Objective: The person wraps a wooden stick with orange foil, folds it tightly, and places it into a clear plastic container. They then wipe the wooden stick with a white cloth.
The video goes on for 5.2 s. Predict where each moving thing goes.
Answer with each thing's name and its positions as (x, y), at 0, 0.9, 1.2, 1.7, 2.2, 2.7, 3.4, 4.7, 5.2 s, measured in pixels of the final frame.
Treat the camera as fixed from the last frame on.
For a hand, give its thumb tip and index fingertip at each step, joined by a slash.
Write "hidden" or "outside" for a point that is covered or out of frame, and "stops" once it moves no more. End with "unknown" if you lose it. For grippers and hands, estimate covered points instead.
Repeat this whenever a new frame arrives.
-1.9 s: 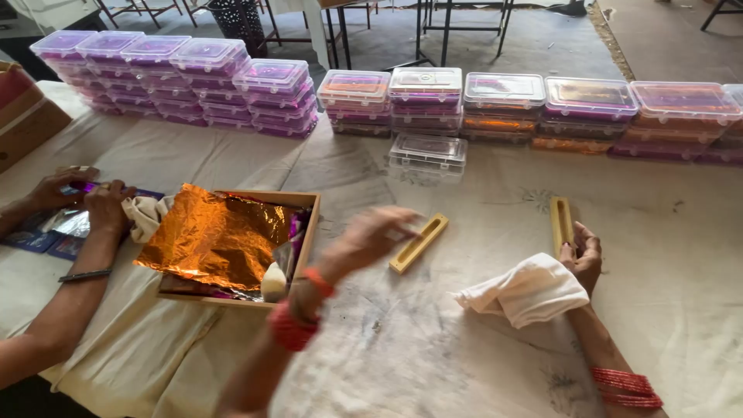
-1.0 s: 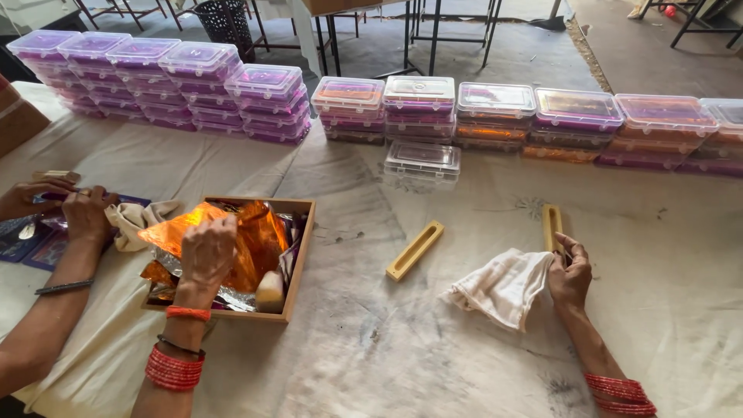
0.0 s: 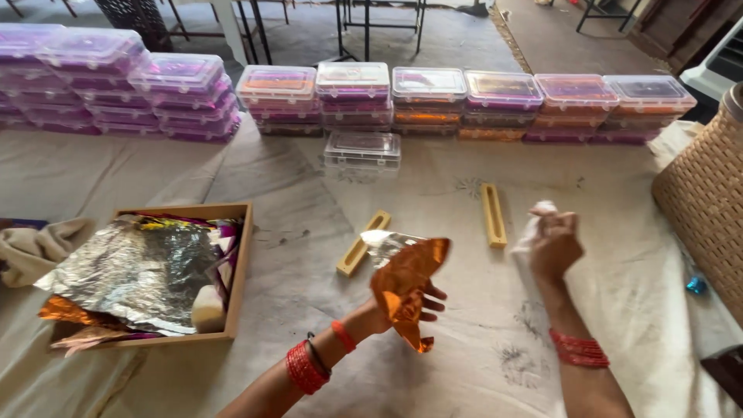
orange and silver foil sheet: (406, 279) (438, 353) (445, 331) (438, 297) (446, 287) (451, 295) (414, 270) stops
slotted wooden stick: (361, 244) (353, 253) (473, 210) (526, 215) stops
white cloth: (534, 230) (580, 246) stops
left hand: (415, 271)/(436, 279) (448, 328)/(445, 332) (435, 310)/(444, 315) (420, 296)/(430, 289) (438, 303)/(464, 326) outside (457, 288)/(453, 248) (451, 235)/(431, 220) (429, 239)/(420, 246)
right hand: (544, 214)/(540, 211) (359, 262)/(355, 237) (466, 221)/(482, 208) (469, 242)/(453, 223) (466, 243)/(457, 224) (463, 250)/(458, 230) (445, 254)/(447, 223) (423, 357)/(415, 304) (450, 361)/(440, 339)

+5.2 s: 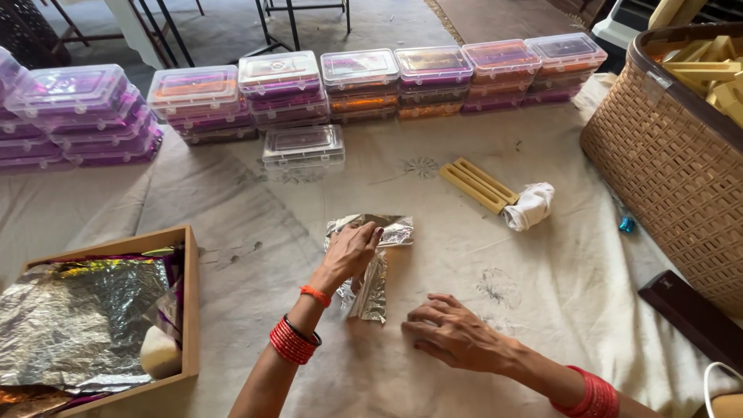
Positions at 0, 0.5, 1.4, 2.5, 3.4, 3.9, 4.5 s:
orange and silver foil sheet: (368, 265) (367, 265) (405, 288) (405, 287) (398, 288) stops
slotted wooden stick: (471, 188) (471, 188) (471, 188) (455, 191) (389, 231) (376, 247) (378, 244)
left hand: (381, 229)/(374, 236) (358, 242)/(371, 233) (412, 285)/(414, 251) (411, 293)/(403, 261) (357, 250)/(365, 248) (345, 229)/(354, 229) (361, 239)/(359, 230)
right hand: (417, 347)/(405, 328) (377, 318)/(374, 304) (464, 290)/(459, 278) (468, 206)/(471, 199) (413, 242)/(404, 235) (397, 252)/(397, 244) (400, 248)/(400, 241)

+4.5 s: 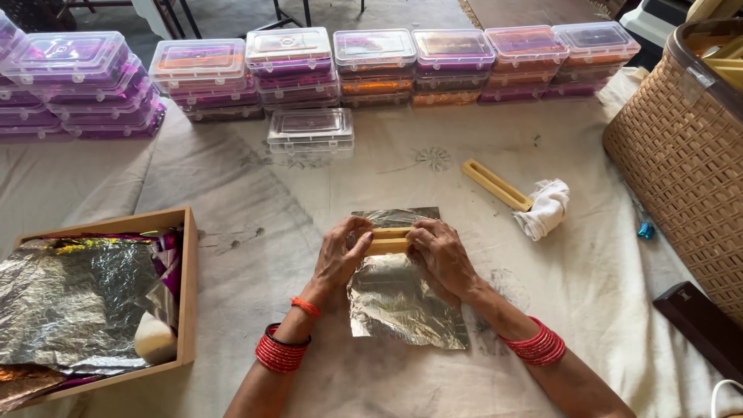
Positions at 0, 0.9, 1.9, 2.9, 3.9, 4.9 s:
orange and silver foil sheet: (404, 284) (411, 225) (417, 284) (416, 276) stops
slotted wooden stick: (497, 186) (487, 182) (425, 202) (399, 234) stops
left hand: (371, 234)/(369, 224) (382, 265)/(384, 232) (391, 331)/(395, 327) (378, 235)/(382, 224) (390, 315)/(364, 239) (364, 257)/(362, 221)
right hand: (411, 245)/(411, 238) (504, 202)/(508, 183) (442, 229)/(438, 207) (420, 248)/(419, 216) (421, 245)/(421, 216) (416, 254)/(416, 217)

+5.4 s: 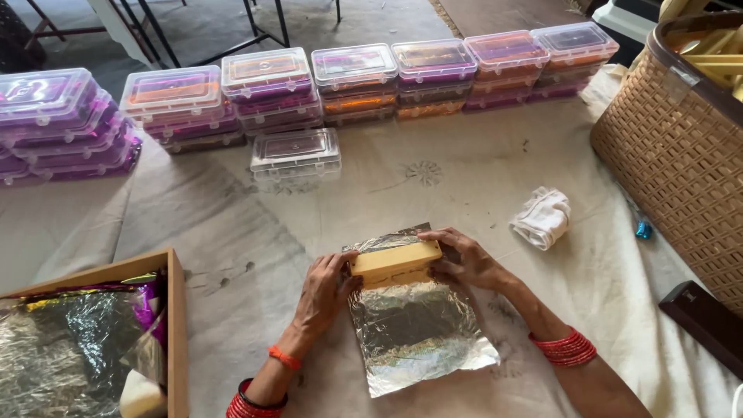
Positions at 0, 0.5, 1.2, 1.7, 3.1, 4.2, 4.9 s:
orange and silver foil sheet: (416, 313) (416, 313) (416, 313) (416, 313) (416, 313) (412, 335) (412, 342)
slotted wooden stick: (397, 275) (398, 268) hidden hidden (394, 282) (387, 287) (382, 285)
left hand: (360, 281)/(355, 253) (365, 282)/(356, 257) (351, 287)/(351, 266) (352, 289)/(348, 267) (369, 298)/(360, 267) (355, 254)/(352, 244) (364, 264)/(366, 258)
right hand: (432, 269)/(419, 237) (440, 254)/(424, 228) (442, 259)/(432, 232) (442, 256)/(431, 234) (405, 304)/(402, 270) (403, 304)/(398, 273) (401, 305)/(395, 271)

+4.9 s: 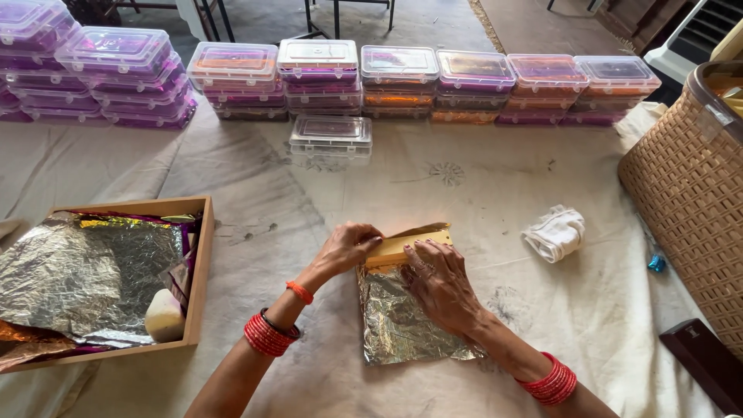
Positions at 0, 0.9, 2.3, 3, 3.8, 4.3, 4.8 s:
slotted wooden stick: (392, 260) (400, 260) (394, 267) (405, 267) hidden hidden (398, 264)
slotted wooden stick: (406, 245) (400, 250) (394, 254) (407, 255) stops
left hand: (379, 241)/(381, 236) (383, 260)/(385, 245) (403, 241)/(398, 237) (392, 261)/(403, 241) (396, 255)/(408, 241) (407, 240)/(411, 231) (411, 244)/(407, 239)
right hand: (406, 282)/(406, 249) (423, 258)/(413, 244) (419, 264)/(412, 244) (420, 263)/(416, 247) (420, 262)/(415, 242) (417, 269)/(412, 249) (423, 268)/(415, 248)

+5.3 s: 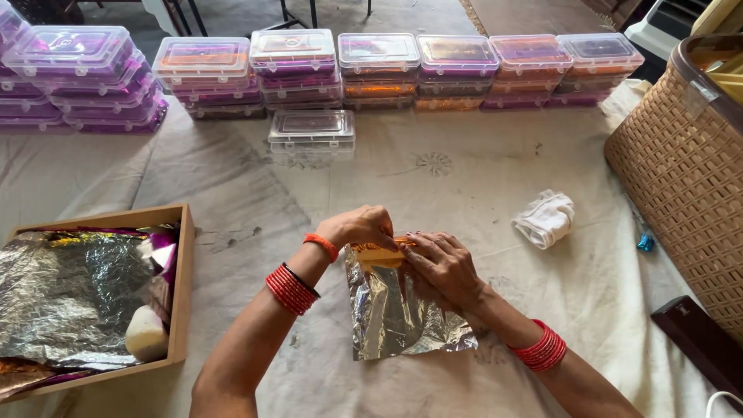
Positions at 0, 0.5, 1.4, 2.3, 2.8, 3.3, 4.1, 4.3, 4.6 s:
orange and silver foil sheet: (406, 302) (400, 288) (403, 298) (405, 303) (406, 302) (407, 299) (408, 302) stops
left hand: (398, 249)/(386, 233) (397, 257)/(388, 244) (397, 268)/(387, 245) (400, 289)/(396, 246) (395, 274)/(390, 256) (395, 275)/(388, 259) (393, 270)/(393, 258) (398, 282)/(395, 256) (406, 287)/(392, 263)
right hand: (411, 264)/(402, 245) (390, 322)/(380, 291) (424, 268)/(418, 247) (412, 274)/(410, 246) (414, 278)/(412, 252) (413, 280)/(418, 246) (435, 280)/(426, 247) (432, 275)/(416, 254) (416, 287)/(414, 255)

